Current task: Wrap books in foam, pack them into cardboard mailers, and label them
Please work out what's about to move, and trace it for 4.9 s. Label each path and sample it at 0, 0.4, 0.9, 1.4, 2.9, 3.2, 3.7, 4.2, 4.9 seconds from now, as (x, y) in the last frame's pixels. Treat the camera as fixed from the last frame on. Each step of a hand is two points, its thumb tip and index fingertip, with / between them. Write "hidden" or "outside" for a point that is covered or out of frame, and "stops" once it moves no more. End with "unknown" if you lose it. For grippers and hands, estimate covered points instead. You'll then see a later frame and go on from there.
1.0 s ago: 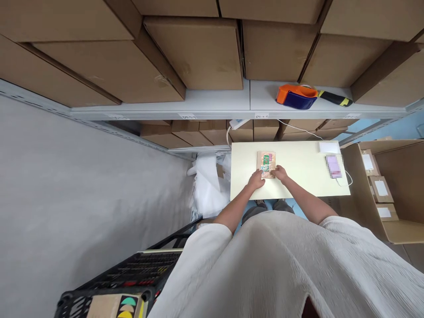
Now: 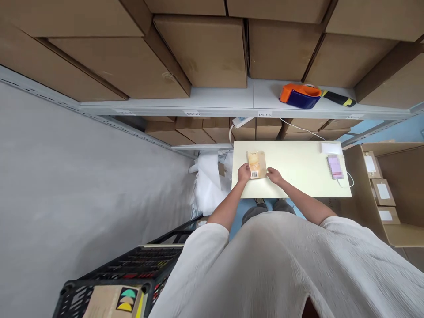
small tan book with green cover design: (257, 164) (265, 163) (270, 163) (254, 161) (244, 153) stops
orange and blue tape dispenser: (300, 95) (300, 95) (300, 95) (300, 95) (300, 95) (300, 95) (299, 98) (304, 110) (322, 171)
left hand: (248, 168)/(252, 166) (261, 171)/(260, 164) (266, 172)/(266, 164) (250, 164)/(248, 157) (242, 177)/(243, 164) (242, 173)/(243, 163) (257, 167)/(255, 163) (271, 174)/(269, 169) (289, 189)/(286, 183)
right hand: (267, 174)/(265, 169) (274, 173)/(274, 166) (276, 170)/(277, 169) (261, 172)/(258, 170) (254, 176)/(249, 168) (260, 170)/(255, 164) (307, 108)/(310, 92) (312, 126)/(310, 117) (322, 181)/(320, 177)

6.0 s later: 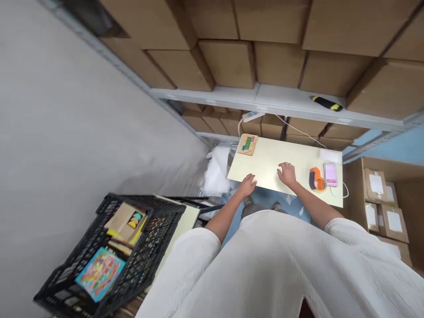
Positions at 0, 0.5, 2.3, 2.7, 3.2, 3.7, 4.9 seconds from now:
white translucent foam sheet: hidden hidden (214, 176) (207, 166) (238, 163) (256, 173) (254, 175)
left hand: (255, 182)/(255, 176) (216, 187)/(216, 180) (217, 176)/(218, 173) (209, 166)/(210, 162) (217, 161)/(221, 156) (242, 173)/(247, 167) (240, 177)/(243, 173)
right hand: (279, 170)/(278, 167) (228, 170)/(228, 168) (214, 165)/(215, 166) (201, 153)/(207, 153) (232, 157)/(235, 156) (263, 166)/(262, 166) (266, 179)/(267, 175)

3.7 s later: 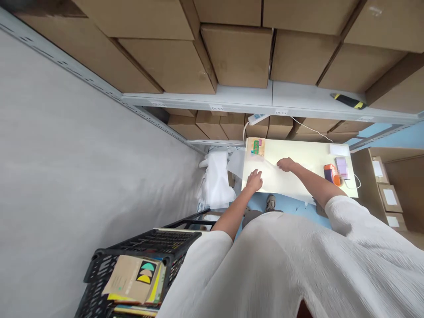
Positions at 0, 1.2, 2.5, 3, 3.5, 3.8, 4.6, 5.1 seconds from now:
small tan book with green cover design: (256, 148) (256, 148) (253, 148) (272, 149) (276, 172) stops
left hand: (260, 180)/(262, 173) (257, 185)/(258, 179) (256, 179)/(256, 162) (253, 178)/(255, 169) (263, 182)/(263, 171) (273, 186)/(271, 175) (273, 187)/(270, 179) (273, 190)/(273, 181)
right hand: (280, 169)/(278, 170) (284, 181)/(282, 177) (259, 156)/(261, 156) (278, 156)/(280, 158) (283, 183)/(282, 184) (284, 186)/(283, 184) (283, 188)/(282, 191) (290, 184)/(292, 181)

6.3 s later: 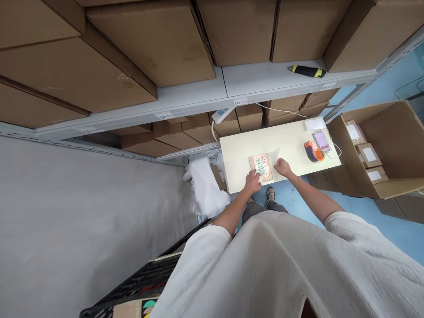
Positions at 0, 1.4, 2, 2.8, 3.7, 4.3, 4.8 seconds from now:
small tan book with green cover design: (261, 167) (277, 158) (262, 162) (264, 164) (262, 165) (262, 165) (272, 160)
white translucent foam sheet: (254, 169) (267, 163) (253, 166) (256, 167) (259, 166) (258, 167) (268, 161)
left hand: (259, 184)/(261, 176) (276, 170)/(276, 163) (260, 171)/(261, 169) (261, 175)/(257, 168) (258, 170)/(254, 167) (259, 176)/(255, 170) unknown
right hand: (275, 168)/(276, 165) (283, 161)/(285, 160) (263, 160)/(262, 166) (271, 167)/(273, 168) (271, 168)/(271, 168) (269, 169)/(269, 167) (276, 163)/(279, 162)

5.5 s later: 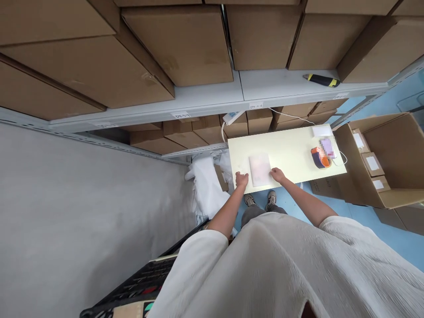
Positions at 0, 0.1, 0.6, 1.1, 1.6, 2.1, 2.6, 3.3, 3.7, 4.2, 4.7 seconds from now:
small tan book with green cover design: (260, 169) (260, 169) (255, 167) (240, 153) (244, 152) stops
white translucent foam sheet: (256, 170) (256, 170) (254, 167) (239, 153) (243, 152) stops
right hand: (270, 173)/(270, 171) (269, 173)/(269, 171) (263, 171)/(264, 169) (247, 158)/(249, 155) (252, 160)/(253, 159) (258, 170)/(256, 169) (239, 207)/(236, 205) outside outside outside outside

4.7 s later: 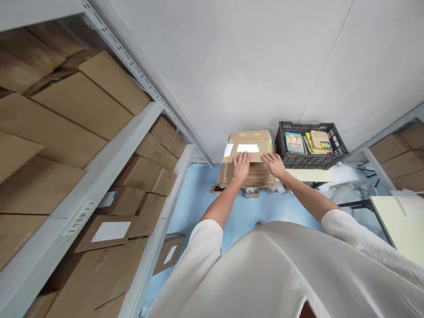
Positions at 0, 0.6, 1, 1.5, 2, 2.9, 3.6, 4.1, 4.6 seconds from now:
flat cardboard mailer with white labels: (248, 147) (270, 137) (331, 151) (417, 205) outside outside outside (414, 239) (420, 239)
left hand: (247, 164)/(253, 153) (266, 157)/(275, 144) (324, 166)/(339, 160) (401, 211)/(419, 215) outside (408, 229)/(421, 237) (406, 233)/(407, 231) (397, 237)/(394, 231) (409, 242)/(403, 230)
right hand: (265, 164)/(259, 156) (290, 158)/(283, 148) (352, 179)/(347, 167) outside outside (420, 258)/(418, 253) outside outside outside

